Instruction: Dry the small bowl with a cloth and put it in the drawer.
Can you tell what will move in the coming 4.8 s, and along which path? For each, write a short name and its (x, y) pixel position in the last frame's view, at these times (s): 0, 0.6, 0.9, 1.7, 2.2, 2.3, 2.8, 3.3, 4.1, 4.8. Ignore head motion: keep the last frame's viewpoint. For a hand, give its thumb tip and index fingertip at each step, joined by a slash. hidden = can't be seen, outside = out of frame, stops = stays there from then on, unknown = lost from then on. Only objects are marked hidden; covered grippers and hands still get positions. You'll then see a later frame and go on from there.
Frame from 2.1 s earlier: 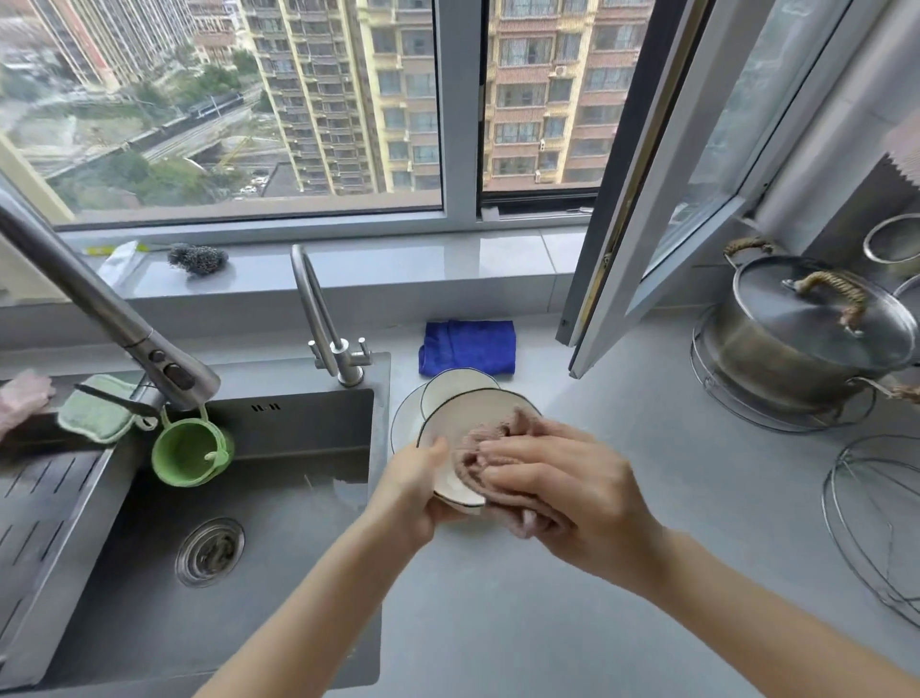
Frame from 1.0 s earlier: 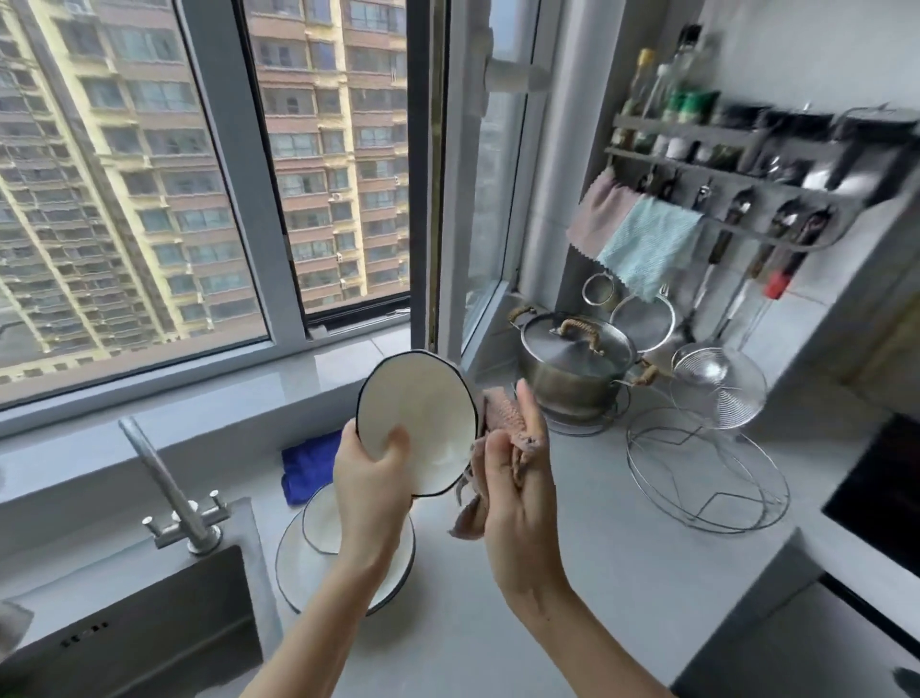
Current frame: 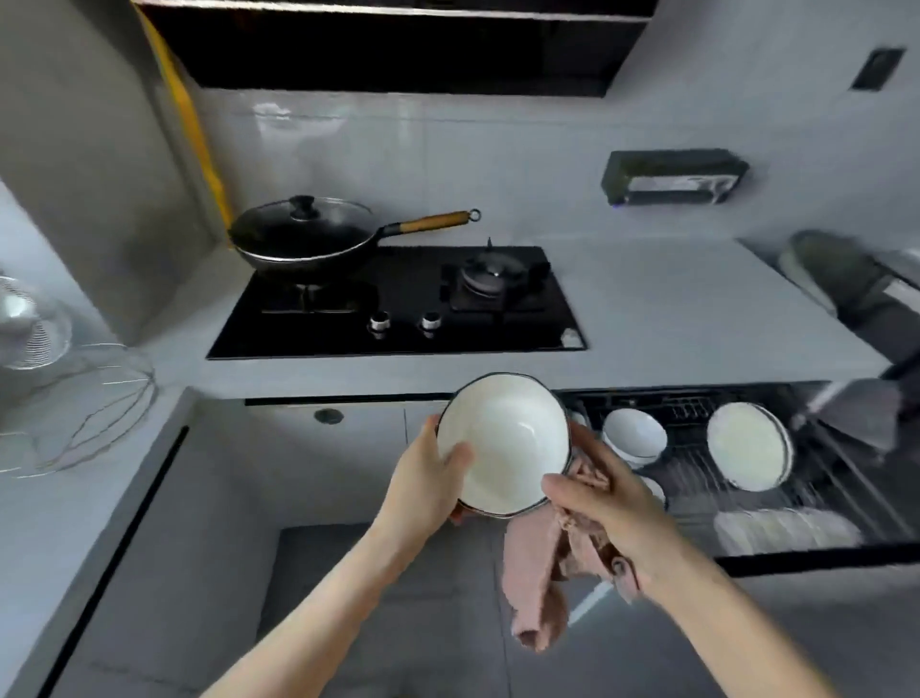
pink cloth: (553, 561) (749, 529) (729, 542) (697, 575) (609, 456) (566, 441) (186, 646) outside outside outside
small white bowl with dark rim: (503, 443) (724, 471) (690, 494) (667, 534) (679, 507) (679, 507) hidden hidden hidden hidden
left hand: (464, 438)/(469, 410) (638, 401)/(642, 410) (605, 413)/(608, 417) (577, 473)/(579, 477) (558, 463)/(559, 464) (534, 456)/(529, 461) (102, 649)/(166, 622) outside outside unknown
right hand: (534, 491)/(554, 424) (724, 485)/(735, 450) (689, 507)/(692, 483) (661, 547)/(665, 524) (593, 443)/(590, 419) (556, 433)/(547, 401) (206, 652)/(87, 583) outside outside outside

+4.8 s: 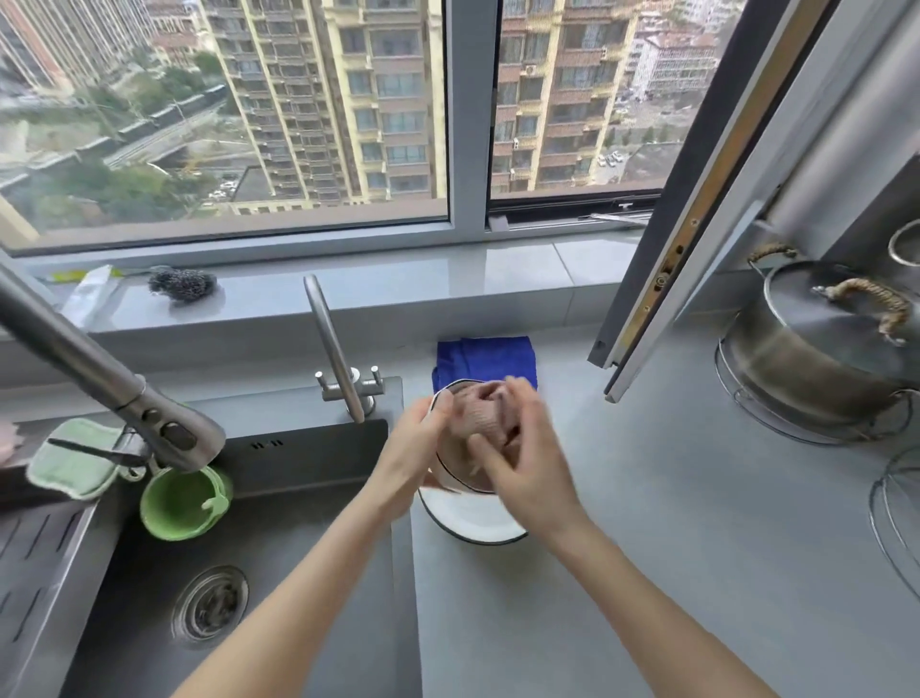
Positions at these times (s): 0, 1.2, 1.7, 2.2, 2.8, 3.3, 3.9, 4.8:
pink cloth: (482, 417) (565, 478) (498, 526) (501, 526) (593, 373) (588, 380) (582, 473) hidden
small white bowl with dark rim: (467, 439) (483, 489) (489, 495) (471, 495) (536, 418) (569, 448) (525, 546) hidden
left hand: (455, 386)/(465, 400) (476, 416)/(504, 437) (477, 413)/(519, 434) (444, 425)/(481, 465) (489, 449)/(523, 387) (508, 399)/(524, 404) (511, 477)/(517, 470) outside
right hand: (470, 435)/(499, 381) (580, 425)/(567, 413) (490, 554)/(469, 471) (477, 546)/(445, 520) (584, 367)/(652, 269) (584, 413)/(598, 313) (562, 507)/(587, 419) unknown

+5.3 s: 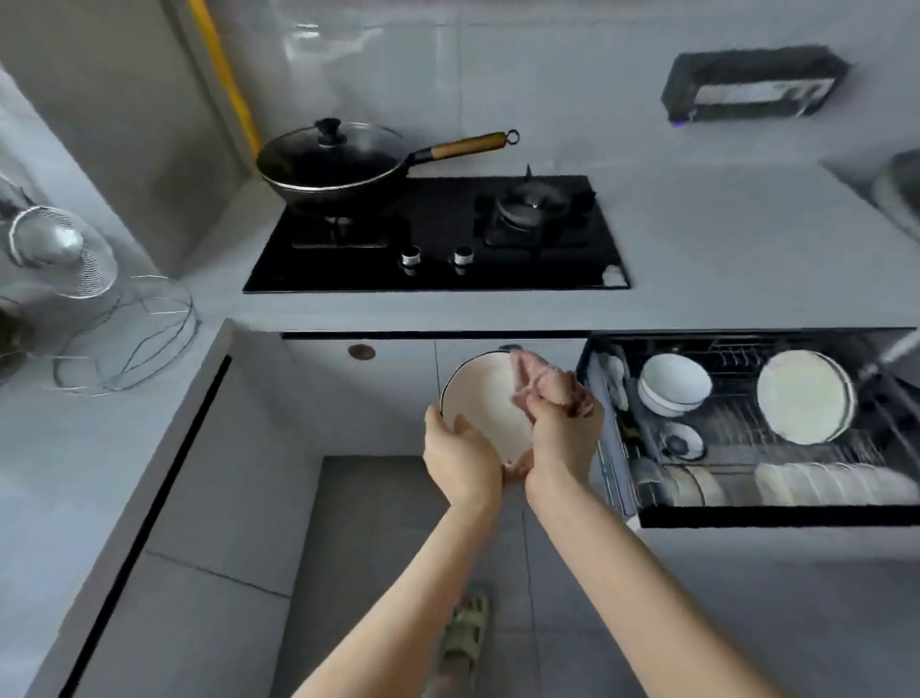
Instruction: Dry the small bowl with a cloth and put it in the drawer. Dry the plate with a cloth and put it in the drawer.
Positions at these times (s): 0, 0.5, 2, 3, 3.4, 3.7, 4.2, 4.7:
pink cloth: (546, 389) (736, 369) (791, 454) (725, 437) (603, 407) (365, 484) outside outside
small white bowl with dark rim: (492, 409) (675, 354) (762, 432) (740, 491) (740, 491) hidden hidden hidden
left hand: (453, 424)/(462, 418) (644, 339)/(650, 327) (692, 404)/(679, 399) (654, 444)/(650, 441) (564, 462)/(560, 452) (313, 638)/(315, 622) outside outside
right hand: (514, 402)/(540, 390) (741, 336)/(727, 321) (757, 435)/(752, 419) (703, 439)/(703, 410) (581, 392)/(569, 362) (338, 513)/(303, 432) outside outside

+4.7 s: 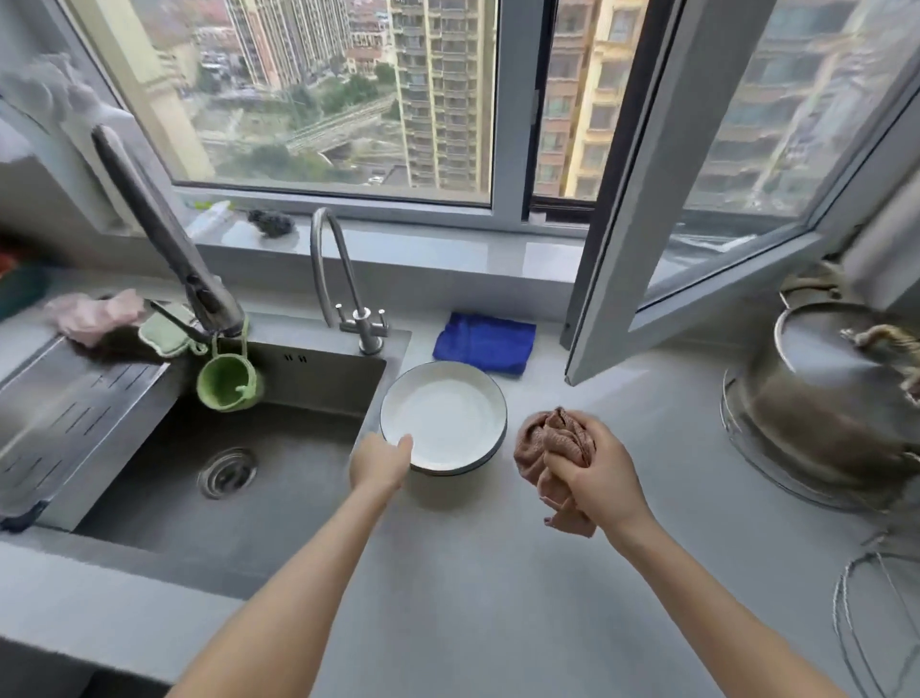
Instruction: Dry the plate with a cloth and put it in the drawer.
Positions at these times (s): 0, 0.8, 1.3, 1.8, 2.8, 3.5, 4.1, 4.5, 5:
pink cloth: (553, 458) (517, 412) (414, 403) (440, 359) (477, 404) (384, 409) (449, 437) (490, 347) (549, 352)
white plate with dark rim: (443, 414) (409, 395) (401, 369) (414, 398) (428, 361) (458, 422) (457, 411) (454, 447) (475, 402)
left hand: (407, 435)/(398, 453) (376, 374)/(361, 362) (385, 317)/(392, 325) (405, 324)/(415, 328) (377, 305)/(376, 344) (412, 321)/(441, 356) (413, 315)/(430, 370) (423, 342)/(440, 380) (420, 309)/(439, 345)
right hand: (552, 458)/(552, 416) (517, 412)/(524, 375) (360, 372)/(359, 336) (430, 347)/(456, 297) (475, 413)/(494, 366) (386, 378)/(403, 336) (383, 438)/(372, 408) (491, 372)/(472, 326) (538, 389)/(541, 305)

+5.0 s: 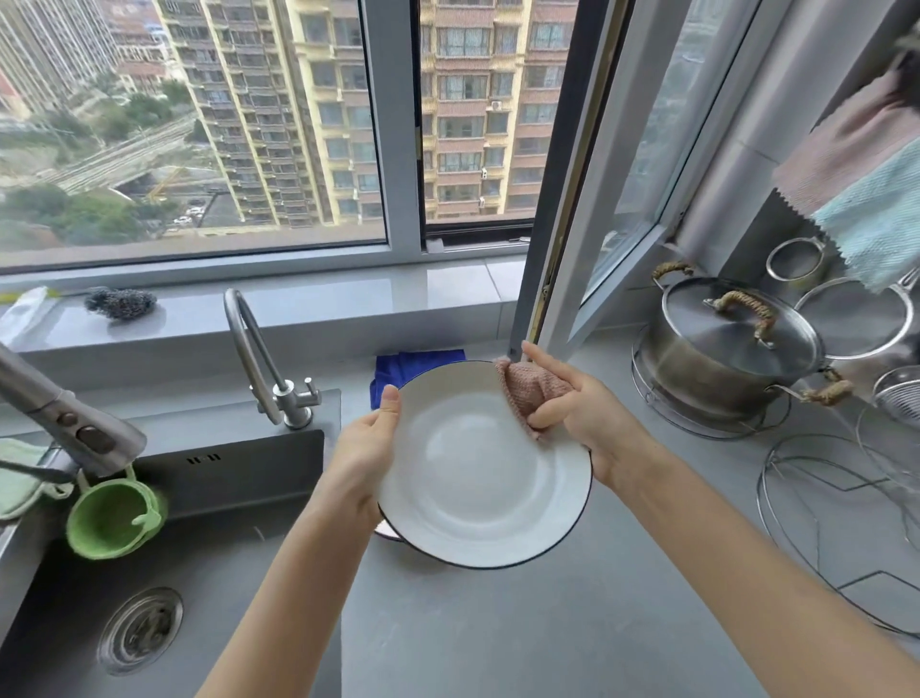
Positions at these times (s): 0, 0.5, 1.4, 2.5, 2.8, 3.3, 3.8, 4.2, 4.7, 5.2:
pink cloth: (533, 391) (558, 426) (593, 500) outside hidden hidden hidden hidden hidden hidden
white plate with dark rim: (483, 463) (469, 433) (492, 481) outside hidden hidden hidden hidden hidden hidden
left hand: (392, 382)/(425, 414) (395, 448)/(415, 436) (392, 458)/(424, 483) outside unknown
right hand: (534, 430)/(511, 347) (531, 460)/(557, 383) (552, 526)/(594, 460) outside unknown

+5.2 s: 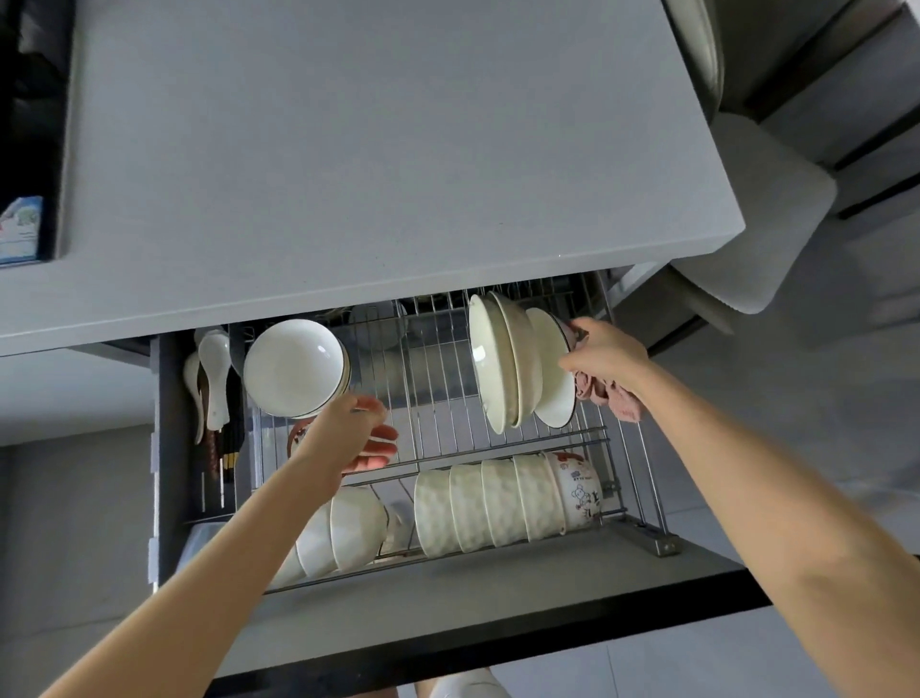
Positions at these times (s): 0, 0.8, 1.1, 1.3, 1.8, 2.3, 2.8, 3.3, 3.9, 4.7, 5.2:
pink cloth: (607, 389) (583, 383) (577, 391) (569, 402) (569, 397) (580, 400) (561, 375) (69, 464) hidden hidden hidden
white plate with dark rim: (549, 367) (534, 356) (535, 355) (531, 355) (531, 355) (537, 356) (530, 350) (530, 350) hidden hidden hidden
left hand: (384, 413)/(389, 412) (374, 425)/(381, 422) (374, 427)/(379, 422) (375, 427)/(380, 422) (375, 431)/(381, 426) (367, 435)/(372, 429) (373, 422)/(375, 417) (1, 481)/(24, 464) unknown
right hand: (561, 364)/(563, 334) (531, 361)/(538, 325) (527, 358)/(546, 321) (523, 357)/(542, 330) (532, 347)/(543, 328) (538, 351)/(550, 333) (524, 337)/(542, 290) (78, 481)/outside unknown

